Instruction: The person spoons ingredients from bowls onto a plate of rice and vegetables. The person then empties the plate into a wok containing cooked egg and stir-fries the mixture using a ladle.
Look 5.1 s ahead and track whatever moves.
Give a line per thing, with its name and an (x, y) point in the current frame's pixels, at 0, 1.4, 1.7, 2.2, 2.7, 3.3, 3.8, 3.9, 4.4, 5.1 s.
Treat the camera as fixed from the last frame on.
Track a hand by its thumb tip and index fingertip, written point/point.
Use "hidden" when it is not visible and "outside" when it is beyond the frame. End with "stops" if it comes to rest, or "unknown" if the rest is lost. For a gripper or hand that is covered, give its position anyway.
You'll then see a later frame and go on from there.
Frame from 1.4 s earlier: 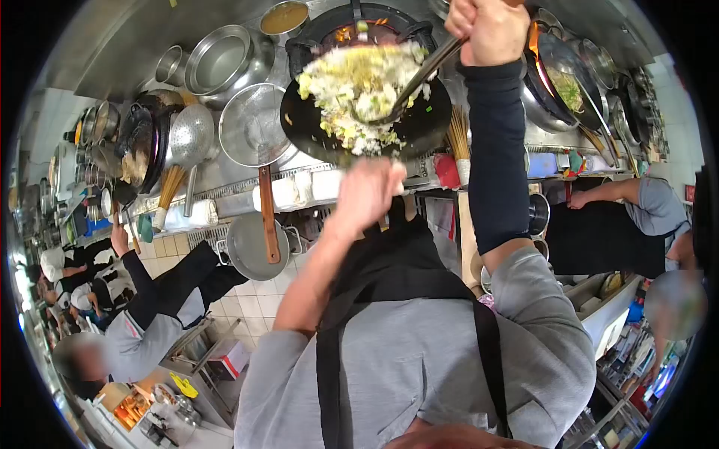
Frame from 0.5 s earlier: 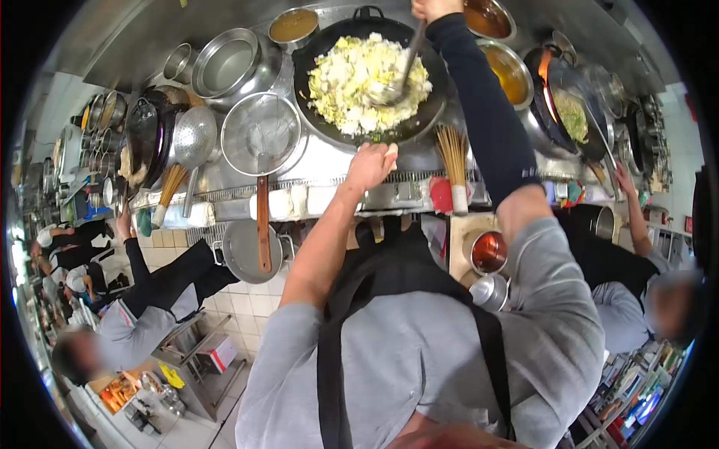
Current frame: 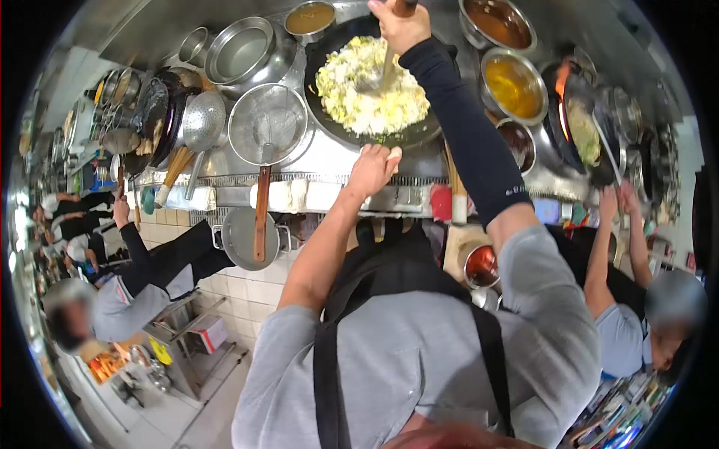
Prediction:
metal ladle with wooden handle: (389, 58) (386, 67) (390, 65) (384, 65) (406, 61) (385, 67) (400, 61) (407, 63) (394, 65) (379, 77)
small pink cloth: (394, 156) (374, 164) stops
left hand: (398, 157)/(389, 157) (428, 161)/(434, 134) (431, 245)/(437, 233) (465, 320)/(478, 301) (462, 310)/(460, 289) (477, 211)/(486, 171) (431, 284)/(431, 274) (426, 292)/(426, 283) (505, 325)/(514, 313) (481, 296)/(474, 288)
right hand: (376, 1)/(382, 9) (358, 9)/(366, 16) (370, 3)/(379, 14) (361, 10)/(367, 6) outside/(425, 3) outside/(374, 7) outside/(413, 1) outside/(426, 5) outside/(401, 3) outside/(380, 20)

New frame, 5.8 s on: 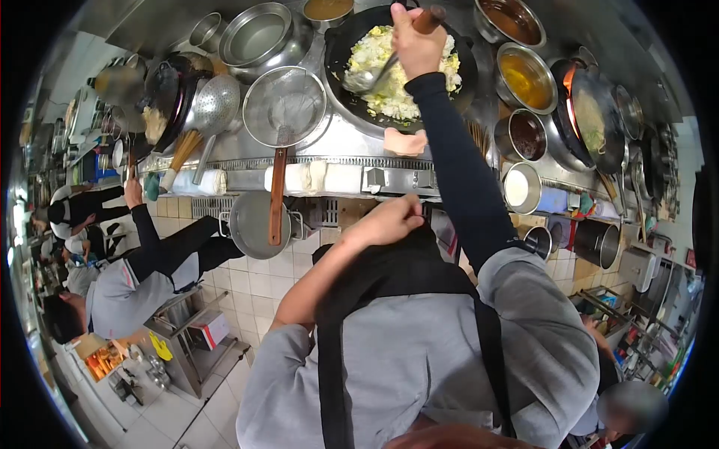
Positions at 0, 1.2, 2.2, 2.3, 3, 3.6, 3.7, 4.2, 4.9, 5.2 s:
black wok: (400, 71) (407, 69) (398, 123) (397, 98) (395, 106) (403, 66) stops
metal ladle with wooden handle: (390, 63) (488, 55) (446, 101) (432, 108) (469, 62) (465, 34) (438, 41) (454, 30) (410, 31) (402, 36)
small pink cloth: (404, 143) (422, 140) (417, 196) (411, 161) (402, 186) (415, 136) stops
left hand: (422, 220)/(415, 214) (423, 143)/(412, 145) (418, 194)/(404, 195) (415, 171)/(401, 173) (404, 186)/(395, 185) (419, 140)/(407, 141) stops
right hand: (395, 7)/(400, 26) (492, 19)/(499, 32) (498, 14)/(501, 37) (461, 31)/(465, 50) (514, 12)/(513, 29) outside outside/(441, 2) outside/(446, 1) outside outside

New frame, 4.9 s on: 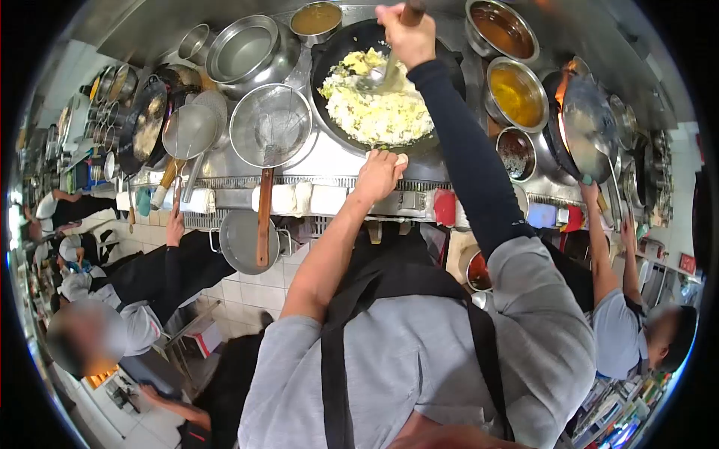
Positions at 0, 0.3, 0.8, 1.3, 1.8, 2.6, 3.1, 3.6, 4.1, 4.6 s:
metal ladle with wooden handle: (392, 59) (382, 67) (390, 80) (388, 98) (409, 114) (442, 69) (419, 62) (450, 67) (447, 49) (408, 52)
right hand: (388, 11)/(390, 24) (384, 13)/(386, 22) (393, 26)/(395, 35) (397, 52)/(399, 62) (424, 72)/(422, 82) (445, 13)/(444, 30) (434, 2)/(431, 17) (447, 26)/(445, 40) outside/(450, 11) outside

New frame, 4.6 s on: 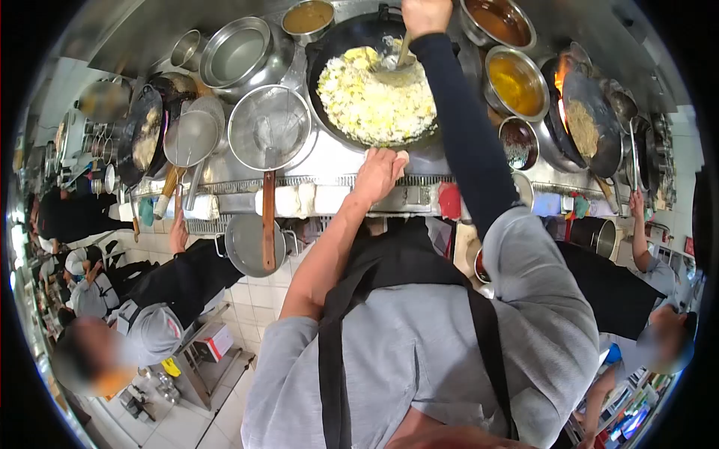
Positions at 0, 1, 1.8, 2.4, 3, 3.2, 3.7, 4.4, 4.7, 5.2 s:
metal ladle with wooden handle: (404, 48) (364, 85) (436, 81) (473, 82) (411, 56) (393, 56) (394, 43) (386, 57) (380, 71) (403, 81)
right hand: outside (390, 34)/(384, 47) (449, 32)/(436, 41) (457, 41)/(447, 47) outside (384, 7)/(387, 21) outside/(386, 5) (382, 1)/(384, 15) (391, 10)/(391, 24) (409, 33)/(410, 45)

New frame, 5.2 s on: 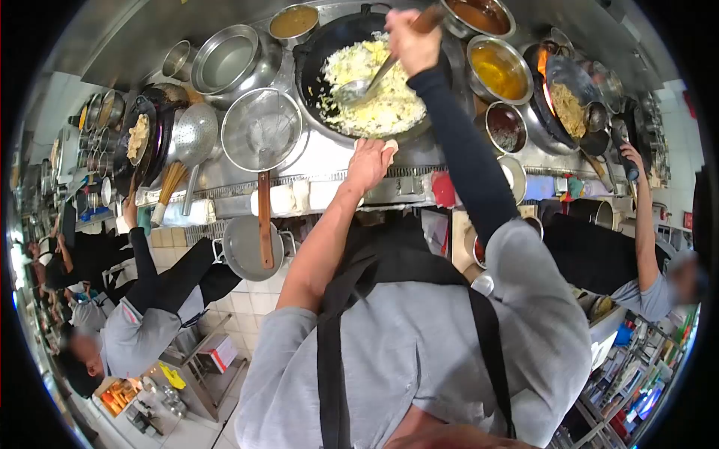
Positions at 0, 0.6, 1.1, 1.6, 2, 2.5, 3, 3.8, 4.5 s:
metal ladle with wooden handle: (386, 65) (418, 72) (441, 65) (410, 40) (382, 68) (401, 82) (421, 51) (420, 37) (402, 39)
small pink cloth: (390, 148) (376, 151) (376, 151) (376, 151) (376, 151) (376, 151) (392, 147) stops
left hand: (389, 155)/(382, 155) (181, 28)/outside (185, 94)/(179, 75) (172, 123)/(164, 105) (90, 199)/(63, 153) (353, 201)/(349, 195) (391, 149)/(389, 145) stops
right hand: (388, 20)/(390, 31) (418, 33)/(419, 42) (441, 25)/(441, 33) outside/(418, 4) (374, 31)/(373, 45) (414, 53)/(409, 58) (428, 9)/(426, 18) outside outside

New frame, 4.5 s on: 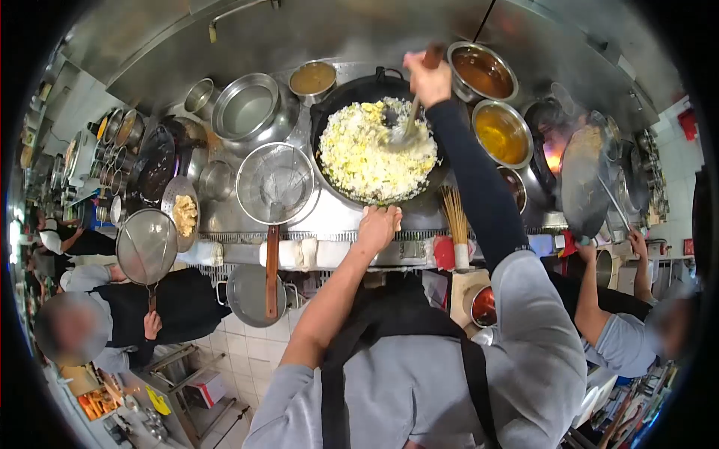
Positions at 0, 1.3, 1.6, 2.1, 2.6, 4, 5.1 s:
metal ladle with wooden handle: (413, 112) (370, 147) (390, 155) (425, 146) (418, 117) (430, 133) (414, 132)
right hand: (410, 61)/(412, 65) (388, 102)/(385, 110) (402, 118)/(399, 127) (440, 104)/(437, 112) (423, 64)/(424, 72) (426, 93)/(426, 101) (400, 81)/(402, 89)

